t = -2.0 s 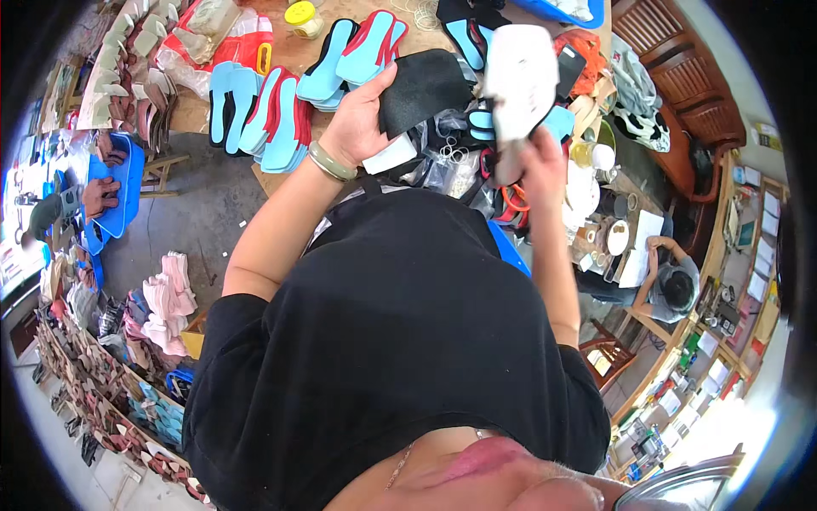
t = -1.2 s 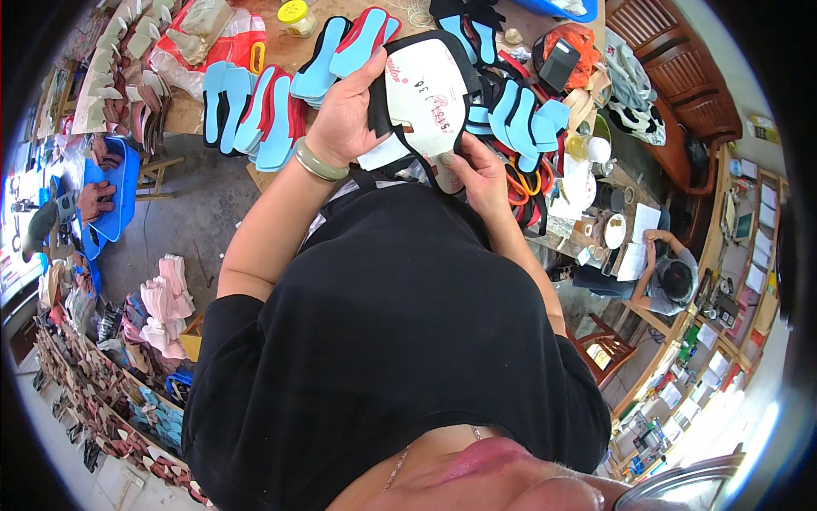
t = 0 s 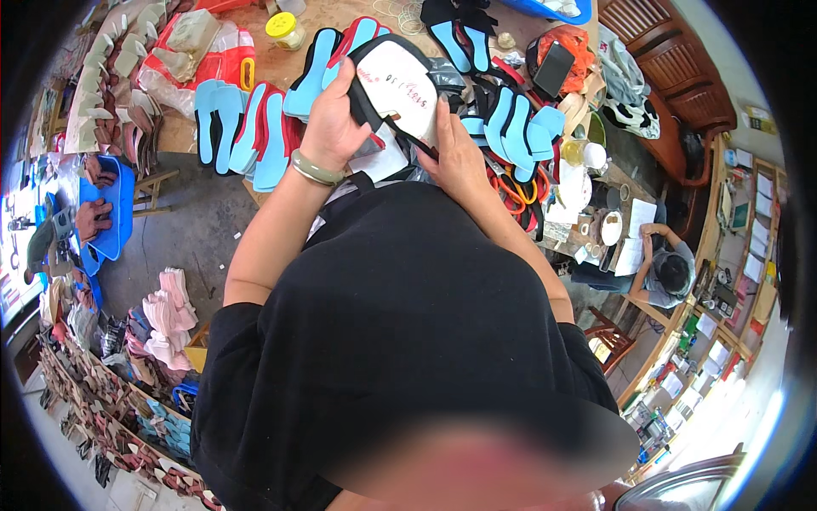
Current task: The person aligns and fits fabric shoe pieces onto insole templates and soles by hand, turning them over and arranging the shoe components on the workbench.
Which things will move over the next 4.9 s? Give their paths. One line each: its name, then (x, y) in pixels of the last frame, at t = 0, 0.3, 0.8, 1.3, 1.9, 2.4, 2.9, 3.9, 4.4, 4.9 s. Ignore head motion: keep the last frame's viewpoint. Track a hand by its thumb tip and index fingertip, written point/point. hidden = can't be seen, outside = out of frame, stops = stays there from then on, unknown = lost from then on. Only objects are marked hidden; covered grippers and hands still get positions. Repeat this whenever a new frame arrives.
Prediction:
blue and white insole with red markings: (401, 95) (466, 52) (479, 44) stops
black fabric shoe piece: (364, 89) (441, 13) (477, 16) hidden hidden hidden hidden hidden hidden hidden
black fabric shoe piece: hidden (302, 46) (357, 73) (405, 95) (398, 117) (420, 129) (402, 139) (401, 134) (421, 138) (412, 135)
blue and white insole with black trim: (518, 133) (518, 133) (518, 133) (518, 133) (532, 146) (465, 99) (447, 99) (503, 123) (492, 132) (492, 132)
blue and white insole with black trim: hidden hidden hidden hidden hidden hidden hidden (545, 126) (540, 117) (498, 159)
left hand: (346, 59)/(384, 55) (268, 42)/(297, 25) (325, 65)/(351, 57) (376, 77)/(401, 78) (367, 102)/(393, 96) (432, 114)/(432, 99) (387, 104)/(415, 123) (379, 117)/(406, 115) (403, 113)/(430, 116) (386, 115)/(419, 114)
right hand: (422, 153)/(446, 98) (469, 98)/(467, 80) (501, 55)/(506, 52) (534, 137)/(516, 114) (550, 118)/(542, 114) (484, 112)/(460, 94) (463, 104)/(434, 104) (519, 159)/(517, 133) (582, 101)/(585, 74) (487, 186)/(483, 156)

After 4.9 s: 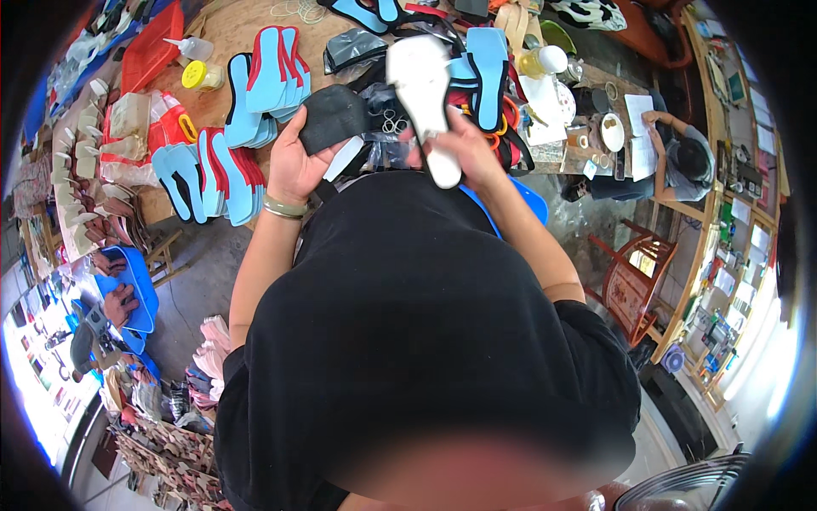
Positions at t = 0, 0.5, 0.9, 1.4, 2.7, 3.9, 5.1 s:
black fabric shoe piece: (333, 118) (334, 124) (329, 123) (339, 119) (378, 83) (330, 95) (339, 93)
blue and white insole with black trim: (430, 77) (430, 77) (430, 77) (425, 75) (516, 20) outside (402, 39)
blue and white insole with black trim: (424, 102) (473, 67) (487, 67) (430, 126) stops
left hand: (300, 111)/(331, 95) (302, 117)/(332, 101) (296, 116)/(325, 101) (308, 113)/(339, 99) (335, 70)/(381, 54) (289, 96)/(318, 75) (305, 87)/(333, 67)
right hand: (431, 134)/(419, 106) (477, 104)/(500, 79) (499, 115)/(514, 78) (450, 92)/(438, 63) (490, 82)/(499, 50) (429, 50)/(475, 11) (405, 115)/(453, 59)

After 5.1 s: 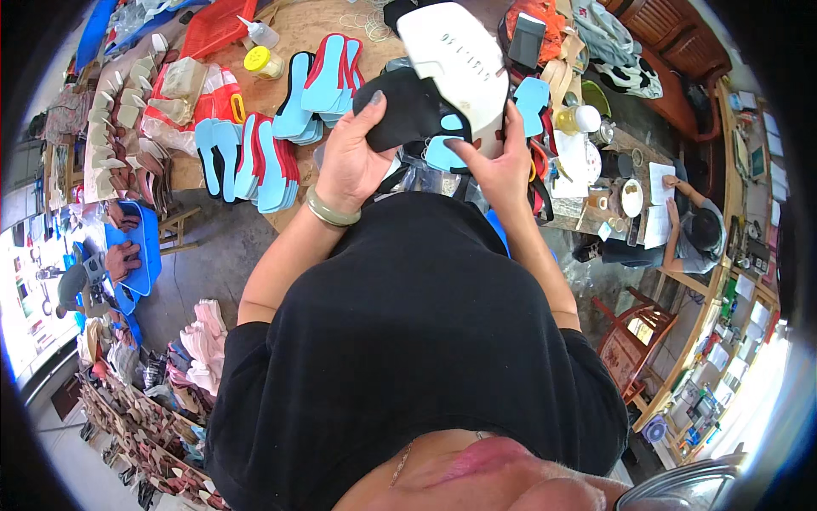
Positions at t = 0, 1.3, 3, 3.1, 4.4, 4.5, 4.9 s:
black fabric shoe piece: (398, 109) (377, 100) (353, 118) (353, 117) (347, 109) stops
blue and white insole with black trim: (462, 74) (444, 109) (407, 124) (407, 122) (404, 107) stops
left hand: (370, 96)/(397, 85) (340, 79)/(385, 56) (313, 94)/(387, 74) (320, 94)/(388, 75) (308, 74)/(371, 53) stops
right hand: (450, 143)/(501, 101) (440, 178)/(487, 132) (418, 189)/(454, 133) (418, 189)/(455, 132) (414, 172)/(456, 118) stops

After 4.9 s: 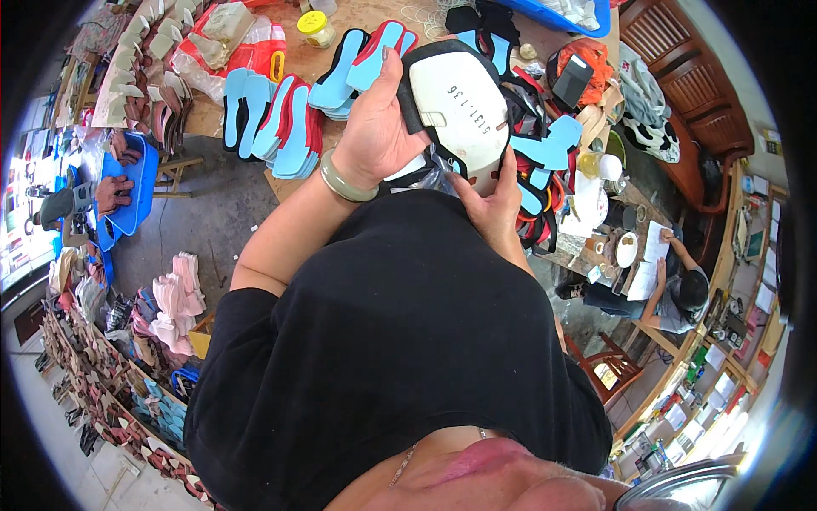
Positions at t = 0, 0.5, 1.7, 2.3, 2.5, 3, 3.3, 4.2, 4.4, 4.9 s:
black fabric shoe piece: (411, 95) (413, 93) (387, 74) (352, 85) (358, 83) (417, 66) (401, 75) (398, 78) (398, 79) (380, 56)
blue and white insole with black trim: (461, 112) (471, 114) (440, 122) (414, 123) (425, 113) (491, 90) (452, 99) (452, 98) (451, 97) (439, 101)
left hand: (388, 50)/(453, 49) (388, 51)/(454, 52) (384, 88)/(417, 73) (280, 68)/(406, 32) (285, 61)/(416, 37) (370, 49)/(428, 31) (377, 40)/(437, 27) unknown
right hand: (453, 175)/(500, 137) (453, 179)/(503, 139) (455, 177)/(491, 136) (443, 182)/(469, 131) (440, 176)/(472, 123) (450, 161)/(494, 122) (444, 161)/(496, 123) (440, 162)/(493, 122) stops

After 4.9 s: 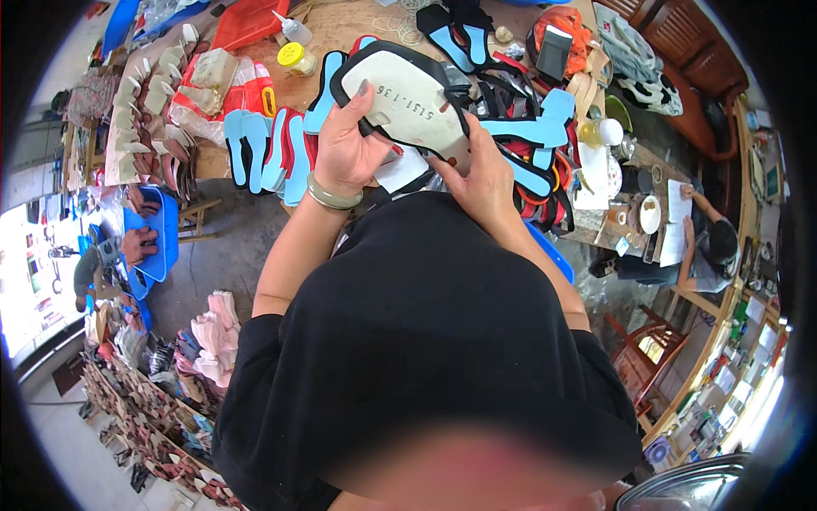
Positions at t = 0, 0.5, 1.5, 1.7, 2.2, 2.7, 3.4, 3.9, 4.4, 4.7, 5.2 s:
black fabric shoe piece: (347, 77) (425, 40) (384, 26) (427, 23) hidden hidden hidden hidden hidden hidden hidden
blue and white insole with black trim: (408, 106) (448, 115) (415, 72) (449, 47) hidden hidden (456, 50) stops
blue and white insole with black trim: (523, 130) (523, 130) (523, 130) (523, 130) (491, 112) (492, 142) (491, 151) (541, 143) (539, 114) (493, 57) (467, 40)
black fabric pieces with plastic film: hidden hidden hidden (438, 79) (438, 79) (438, 79) (438, 79) (445, 83) (444, 86) (448, 129) (432, 114)
left hand: (356, 87)/(385, 68) (392, 71)/(395, 60) (323, 60)/(337, 61) (328, 97)/(335, 93) (355, 159)/(355, 152) (338, 152)/(337, 146) (424, 91)/(416, 79) (433, 81)/(426, 68) (427, 85)/(434, 80) (450, 96)/(444, 104) (427, 112)/(441, 93)
right hand: (434, 163)/(467, 111) (486, 133)/(414, 129) (442, 99)/(439, 92) (463, 60)/(470, 58) (516, 144)/(522, 132) (521, 174)/(525, 141) (502, 185)/(511, 167) (513, 200)/(561, 189) (519, 169)/(539, 154) (487, 121)/(500, 97) (466, 111)/(488, 84)

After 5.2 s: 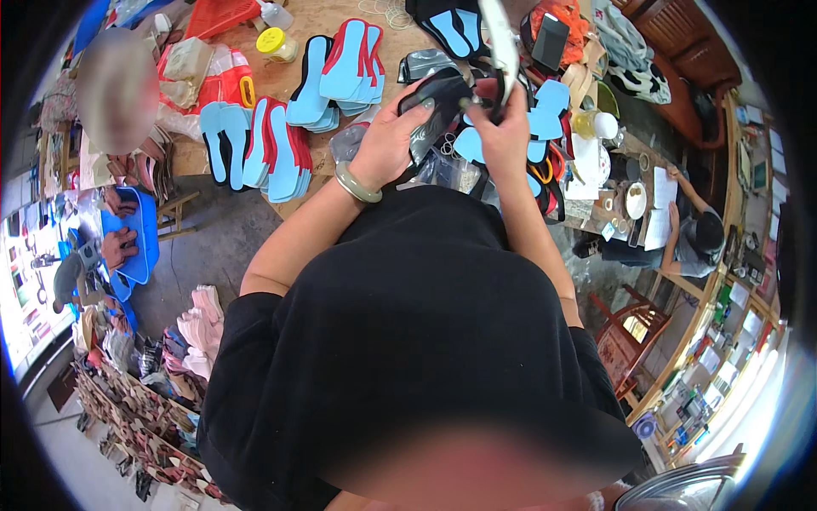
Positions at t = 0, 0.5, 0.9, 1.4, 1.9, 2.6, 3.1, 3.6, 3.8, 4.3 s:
blue and white insole with black trim: (500, 45) (504, 96) (427, 105) (403, 124) (356, 138) (471, 170) (477, 175) (470, 179) (472, 183) (458, 167)
black fabric pieces with plastic film: (433, 109) (436, 136) (403, 166) (374, 180) (324, 207) (419, 171) (428, 175) (422, 179) (422, 178) (409, 167)
left hand: (428, 106)/(442, 85) (441, 156)/(446, 114) (393, 155)/(396, 135) (338, 169)/(355, 149) (315, 207)/(307, 186) (390, 125)/(438, 111) (398, 118)/(456, 108) (397, 123)/(449, 111) (396, 124)/(449, 112) (376, 112)/(433, 99)
right hand: (468, 106)/(491, 77) (459, 122)/(467, 90) (409, 146)/(410, 107) (401, 170)/(394, 138) (382, 176)/(372, 139) (463, 209)/(494, 156) (459, 211)/(492, 159) (456, 214)/(488, 160) unknown

